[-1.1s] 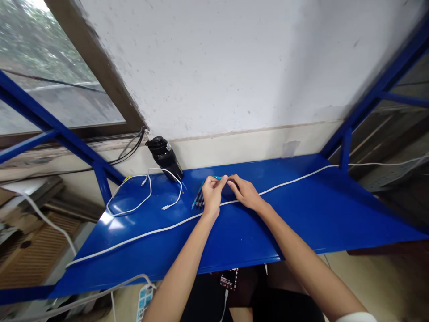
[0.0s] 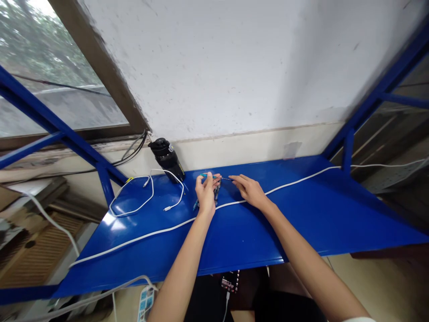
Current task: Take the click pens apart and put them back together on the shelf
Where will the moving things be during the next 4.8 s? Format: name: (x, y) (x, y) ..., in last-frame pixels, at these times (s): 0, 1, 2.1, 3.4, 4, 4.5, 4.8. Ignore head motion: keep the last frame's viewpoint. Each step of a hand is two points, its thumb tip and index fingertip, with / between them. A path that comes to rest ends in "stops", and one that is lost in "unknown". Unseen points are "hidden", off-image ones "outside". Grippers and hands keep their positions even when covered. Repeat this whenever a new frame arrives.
blue click pen: (217, 177) (222, 181) stops
left hand: (212, 171)/(210, 177) (229, 178)/(222, 176) (231, 178)/(228, 179) stops
right hand: (235, 183)/(227, 177) (233, 184)/(228, 184) (232, 184)/(229, 185) stops

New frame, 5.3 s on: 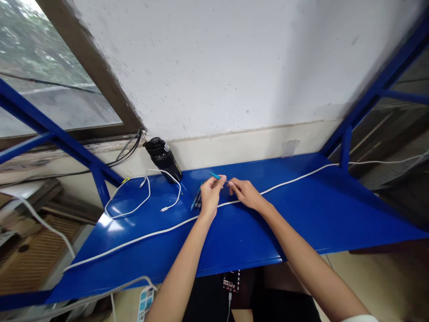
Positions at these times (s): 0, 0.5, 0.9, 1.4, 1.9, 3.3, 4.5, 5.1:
left hand: (226, 176)/(225, 177) (224, 175)/(226, 177) (225, 175)/(226, 178) (223, 175)/(227, 169) (225, 178)/(233, 174) (202, 182)/(204, 177) (203, 184)/(205, 179) (196, 186)/(199, 182)
right hand: (229, 184)/(230, 192) (227, 187)/(227, 188) (228, 186)/(228, 190) (225, 195)/(224, 188) (224, 195)/(221, 196) (224, 198)/(221, 187) (219, 199)/(218, 191) (227, 185)/(225, 186)

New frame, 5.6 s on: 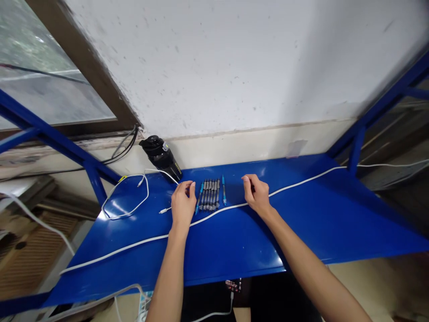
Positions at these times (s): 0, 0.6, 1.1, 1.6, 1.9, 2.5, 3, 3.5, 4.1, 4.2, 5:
blue click pen: (199, 199) (199, 199) (199, 199) (201, 195) (200, 196) (202, 197) (201, 196) (198, 183) (217, 188) (218, 190) (223, 181)
left hand: (194, 184)/(195, 184) (197, 186)/(198, 186) (197, 190)/(198, 191) (201, 192)/(202, 195) (202, 193)/(202, 195) (201, 197)/(200, 195) (201, 200)/(199, 197) (200, 186)/(196, 181) (222, 192)/(219, 187) (224, 191)/(220, 187) (220, 176)/(223, 177)
right hand: (246, 180)/(241, 181) (243, 183)/(240, 187) (244, 182)/(242, 187) (242, 181)/(241, 186) (242, 181)/(240, 188) (245, 181)/(242, 187) (242, 182)/(240, 188) (242, 182)/(240, 187) (233, 190)/(227, 188) (228, 194)/(223, 192) (233, 188)/(227, 188)

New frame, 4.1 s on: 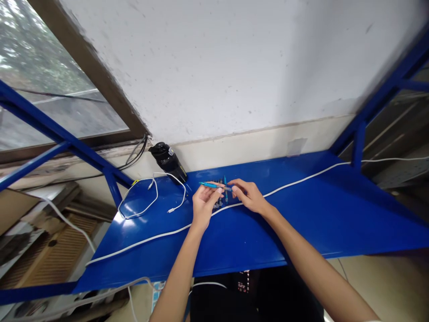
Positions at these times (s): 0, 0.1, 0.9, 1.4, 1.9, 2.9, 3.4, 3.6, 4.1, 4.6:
blue click pen: (216, 186) (217, 187) (222, 180) (223, 180) (224, 181) (225, 182) (226, 181) (223, 180) (218, 178) (218, 177)
left hand: (222, 190)/(219, 185) (223, 189)/(220, 185) (220, 176)/(223, 177) (224, 177)/(224, 179) (226, 178)/(226, 178) (227, 179)/(227, 179) (223, 177)/(223, 177) (216, 174)/(216, 178) (206, 172)/(208, 175) (206, 172)/(208, 174)

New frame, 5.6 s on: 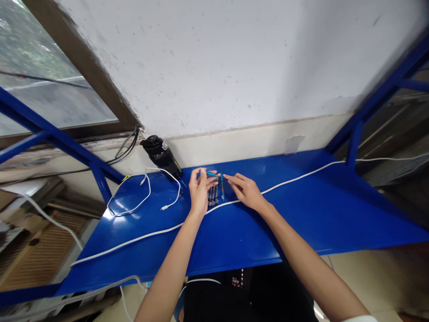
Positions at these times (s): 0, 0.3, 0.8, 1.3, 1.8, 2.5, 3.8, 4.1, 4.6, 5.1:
blue click pen: (216, 174) (216, 174) (223, 178) (224, 178) (225, 178) (226, 180) (215, 185) (217, 186) (218, 184) (227, 178)
left hand: (205, 168)/(206, 171) (208, 169)/(207, 171) (221, 174)/(223, 174) (225, 177)/(224, 174) (226, 178)/(225, 172) (226, 178)/(226, 172) (213, 170)/(217, 167) (217, 173)/(223, 170) (218, 173)/(224, 170) (202, 175)/(201, 173)
right hand: (231, 183)/(222, 175) (231, 183)/(222, 176) (229, 184)/(228, 177) (230, 182)/(227, 183) (229, 183)/(228, 183) (229, 184)/(227, 182) (220, 205)/(216, 191) (218, 210)/(211, 196) (220, 204)/(212, 196) (227, 201)/(222, 185)

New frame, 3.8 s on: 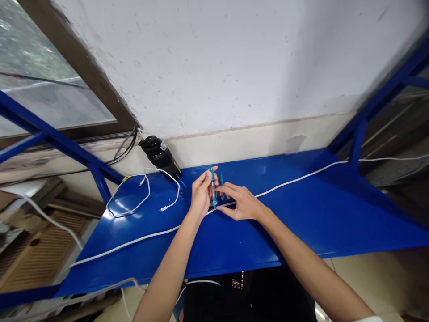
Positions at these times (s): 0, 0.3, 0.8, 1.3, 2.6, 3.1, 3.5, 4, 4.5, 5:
blue click pen: (213, 187) (216, 188) (216, 185) (225, 179) hidden hidden hidden (273, 220) (266, 218) (266, 218)
grey click pen: hidden hidden hidden (201, 192) hidden hidden (207, 181) (242, 199) (246, 206) (243, 216)
left hand: (212, 171)/(216, 168) (216, 174)/(222, 170) (216, 174)/(223, 171) (201, 176)/(200, 174) (203, 183)/(205, 184) unknown

